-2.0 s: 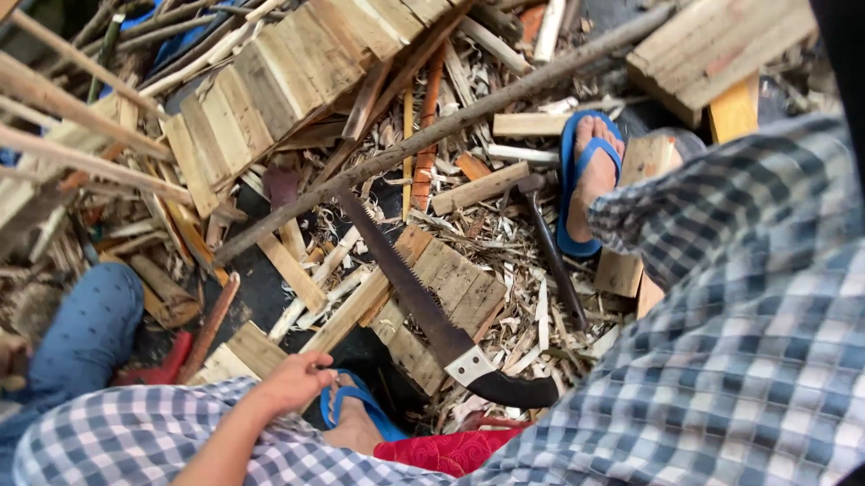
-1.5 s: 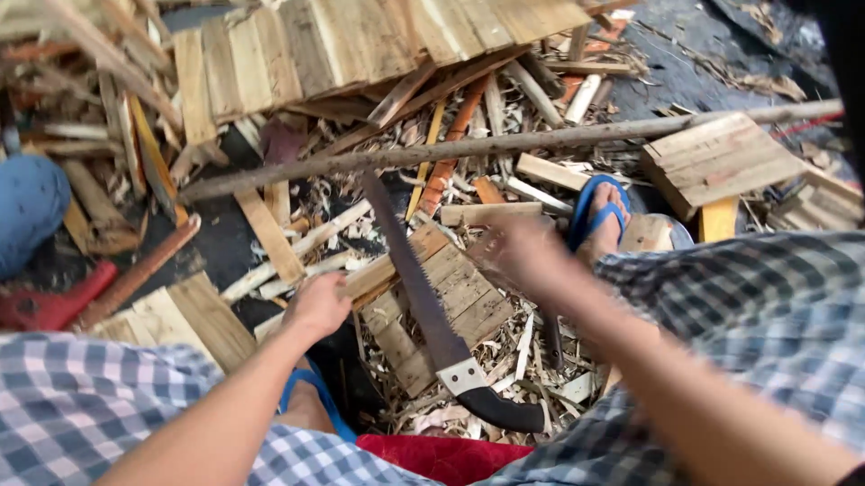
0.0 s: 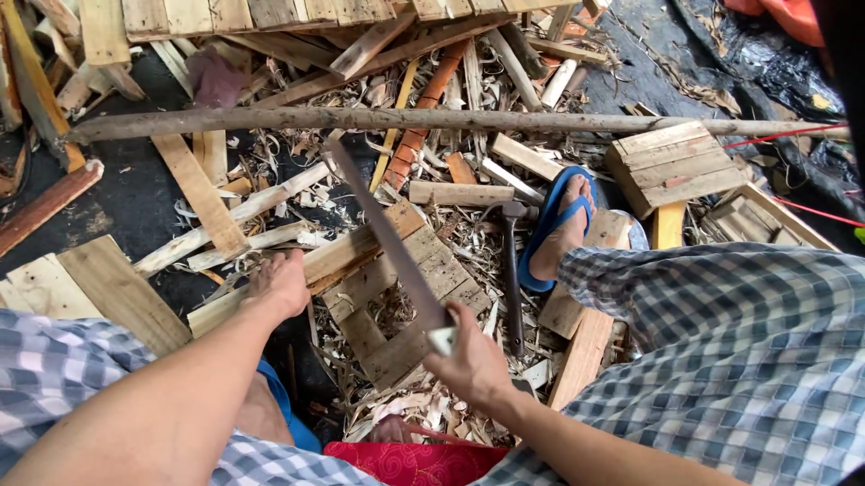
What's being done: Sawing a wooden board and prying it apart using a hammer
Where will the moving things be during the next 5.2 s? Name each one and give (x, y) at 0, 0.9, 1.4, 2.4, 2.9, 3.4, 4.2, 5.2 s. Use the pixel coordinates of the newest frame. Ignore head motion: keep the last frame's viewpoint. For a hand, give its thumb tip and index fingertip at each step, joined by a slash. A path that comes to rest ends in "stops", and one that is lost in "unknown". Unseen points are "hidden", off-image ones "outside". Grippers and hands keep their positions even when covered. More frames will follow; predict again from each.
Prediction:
pruning hand saw: (415, 288) (471, 265) (463, 272) (447, 287) (450, 286) stops
narrow wooden board: (300, 271) (327, 247) (335, 226) (327, 243) (327, 247) (324, 250) (330, 246) (336, 248)
left hand: (288, 293)/(296, 267) (344, 273)/(321, 252) (344, 251)/(322, 230) (336, 255)/(338, 220) (265, 237)/(240, 237) (244, 284)/(241, 277) (232, 242)/(226, 249) (378, 245)/(378, 219)
right hand: (433, 357)/(450, 298) (477, 337)/(495, 310) (472, 332)/(481, 319) (457, 346)/(454, 332) (462, 346)/(460, 340) (465, 350)/(460, 348) (467, 346)/(465, 339) (477, 337)/(483, 318)

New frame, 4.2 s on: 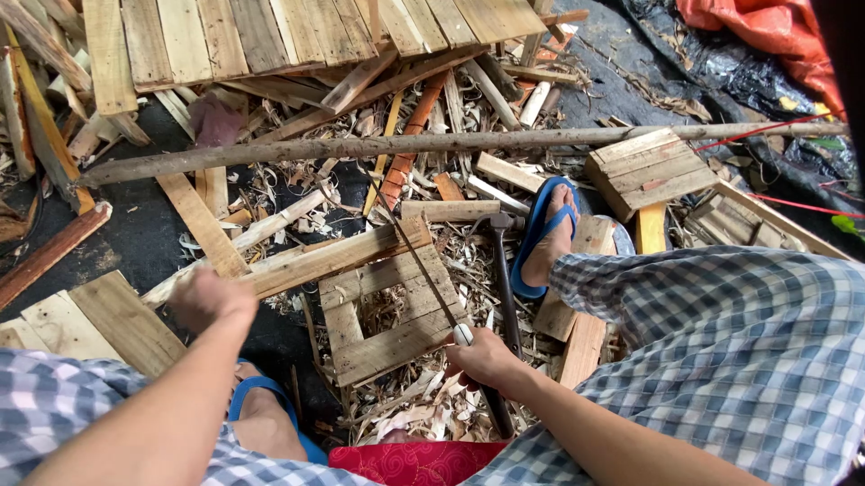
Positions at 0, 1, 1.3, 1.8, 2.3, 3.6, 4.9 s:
pruning hand saw: (437, 294) (442, 286) (437, 285) (435, 305) (436, 316) (418, 291) (407, 270)
left hand: (211, 266)/(206, 273) (359, 261)/(359, 235) (356, 263)/(357, 235) (356, 259)/(360, 234) (362, 260)/(364, 237) (347, 266)/(343, 241) (344, 236)/(339, 239)
right hand: (450, 355)/(448, 349) (457, 346)/(464, 327) (449, 340)/(446, 317) (450, 365)/(447, 315) (451, 370)/(449, 322) (440, 341)/(425, 296) (431, 316)/(416, 280)

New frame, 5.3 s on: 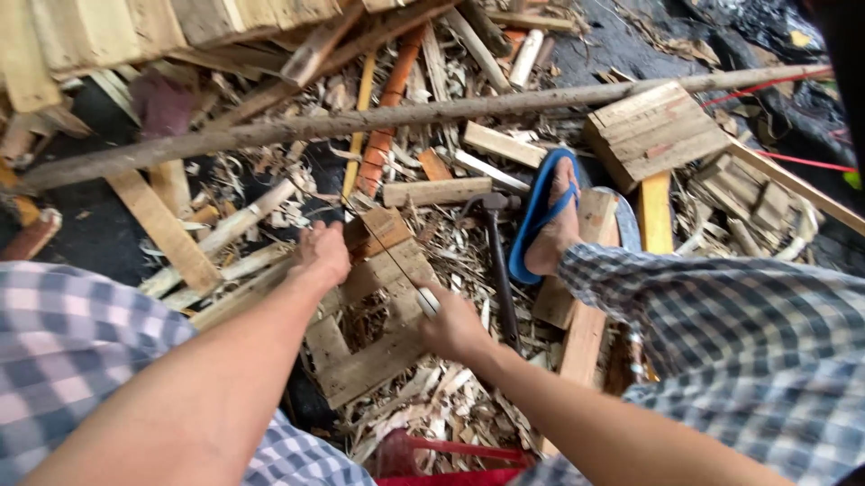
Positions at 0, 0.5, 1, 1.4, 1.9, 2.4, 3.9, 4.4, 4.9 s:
pruning hand saw: (403, 273) (409, 280) (408, 287) (441, 326) (437, 324) (438, 332) (443, 317) (443, 316) (448, 323)
left hand: (331, 233)/(335, 226) (338, 266)/(338, 247) (334, 272)/(333, 247) (324, 236)/(323, 238) (324, 237)/(320, 236) (322, 234)/(327, 240) (323, 258)/(331, 227) (317, 231)/(317, 233) (320, 239)/(312, 229)
right hand: (438, 327)/(419, 285) (426, 331)/(412, 294) (426, 343)/(414, 304) (474, 391)/(453, 339) (469, 384)/(454, 337) (475, 396)/(454, 343) (483, 374)/(458, 323) (484, 374)/(460, 325) (482, 378)/(461, 332)

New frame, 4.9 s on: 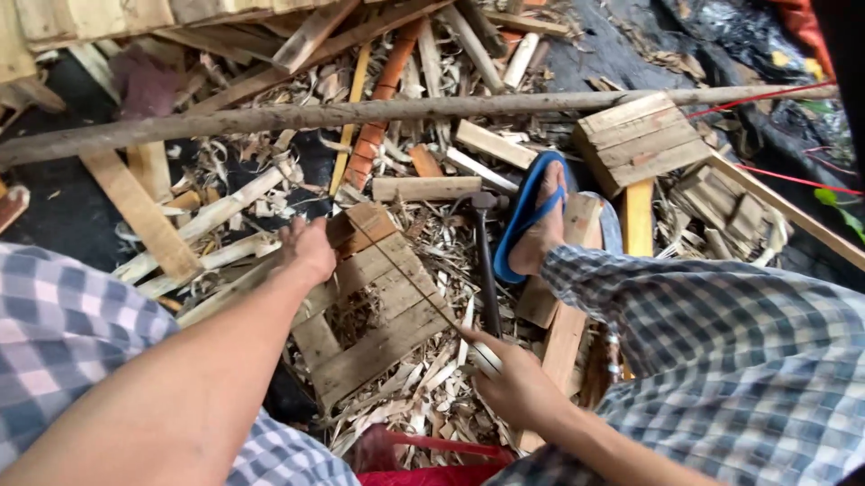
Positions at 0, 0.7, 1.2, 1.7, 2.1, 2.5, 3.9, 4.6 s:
pruning hand saw: (445, 316) (401, 265) (399, 262) (396, 266) (417, 292) (446, 327) (396, 270) (436, 308)
left hand: (318, 229)/(310, 220) (342, 245)/(331, 235) (343, 252)/(332, 231) (319, 253)/(331, 232) (319, 254)/(329, 223) (313, 258)/(326, 226) (325, 242)/(322, 231) (310, 232)/(299, 219)
right hand: (477, 371)/(457, 325) (421, 319)/(404, 280) (425, 314)/(409, 277) (439, 319)/(411, 280) (450, 339)/(428, 302) (472, 367)/(453, 325) (428, 325)/(411, 283) (472, 369)/(447, 314)

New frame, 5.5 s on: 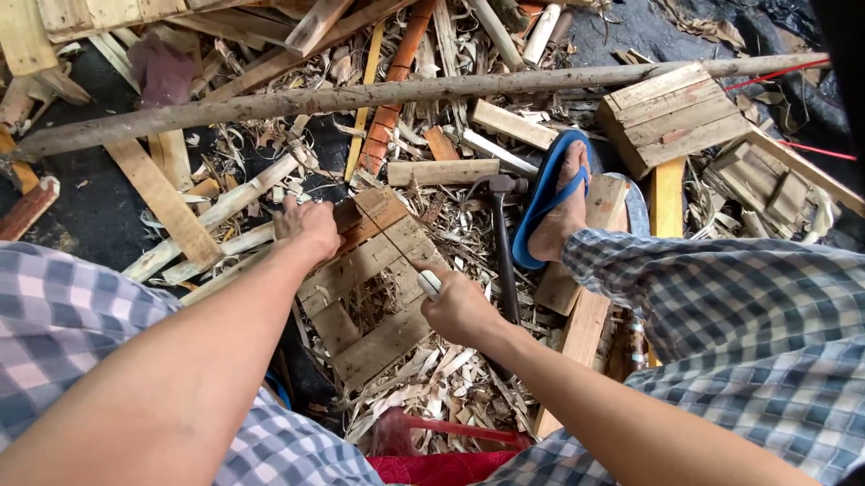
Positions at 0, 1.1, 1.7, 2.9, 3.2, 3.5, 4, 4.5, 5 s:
pruning hand saw: (406, 257) (424, 288) (402, 261) (399, 258) (424, 286) (425, 292) (413, 287) (414, 275) (400, 263)
left hand: (330, 239)/(329, 215) (310, 237)/(323, 223) (327, 226)/(333, 231) (323, 216)/(328, 215) (314, 209)/(324, 224) (327, 242)/(328, 222) (320, 212)/(325, 220) (329, 235)/(331, 217) (313, 240)/(325, 222)
right hand: (420, 308)/(407, 269) (460, 342)/(434, 296) (434, 316)/(410, 269) (434, 315)/(414, 278) (465, 347)/(432, 291) (450, 347)/(434, 306) (437, 340)/(425, 306) (441, 327)/(424, 285) (431, 315)/(414, 277)

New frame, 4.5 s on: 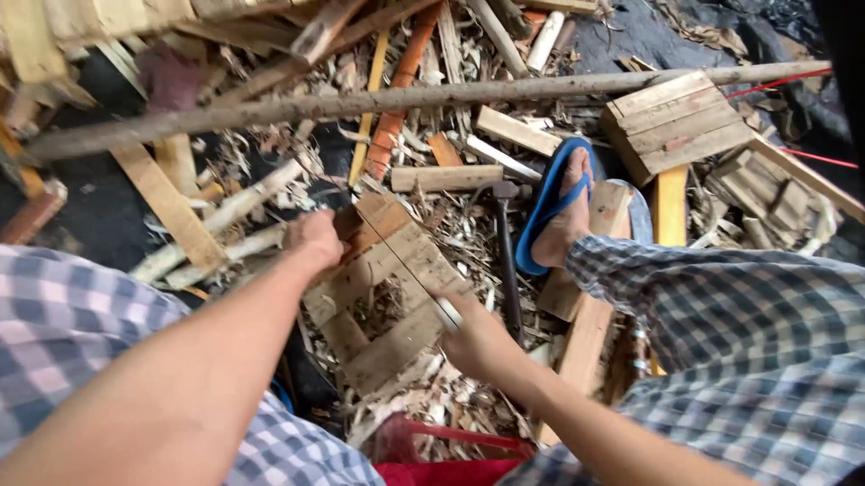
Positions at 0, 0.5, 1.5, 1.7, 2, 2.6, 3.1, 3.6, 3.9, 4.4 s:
pruning hand saw: (420, 281) (406, 269) (403, 218) (414, 198) (433, 272) (413, 267) (426, 287) (423, 291) (406, 275) (403, 282)
left hand: (335, 241)/(337, 223) (320, 246)/(331, 228) (329, 229)/(326, 232) (338, 230)/(336, 241) (323, 224)/(335, 229) (335, 236)/(334, 233) (334, 222)/(331, 228) (314, 221)/(326, 214) (320, 222)/(330, 216) (328, 241)/(320, 225)
right hand: (446, 331)/(429, 291) (436, 320)/(420, 282) (413, 278)/(408, 251) (439, 276)/(433, 233) (453, 323)/(441, 271) (422, 319)/(412, 283) (443, 334)/(429, 296) (447, 343)/(435, 300) (423, 319)/(417, 311) (426, 328)/(418, 296)

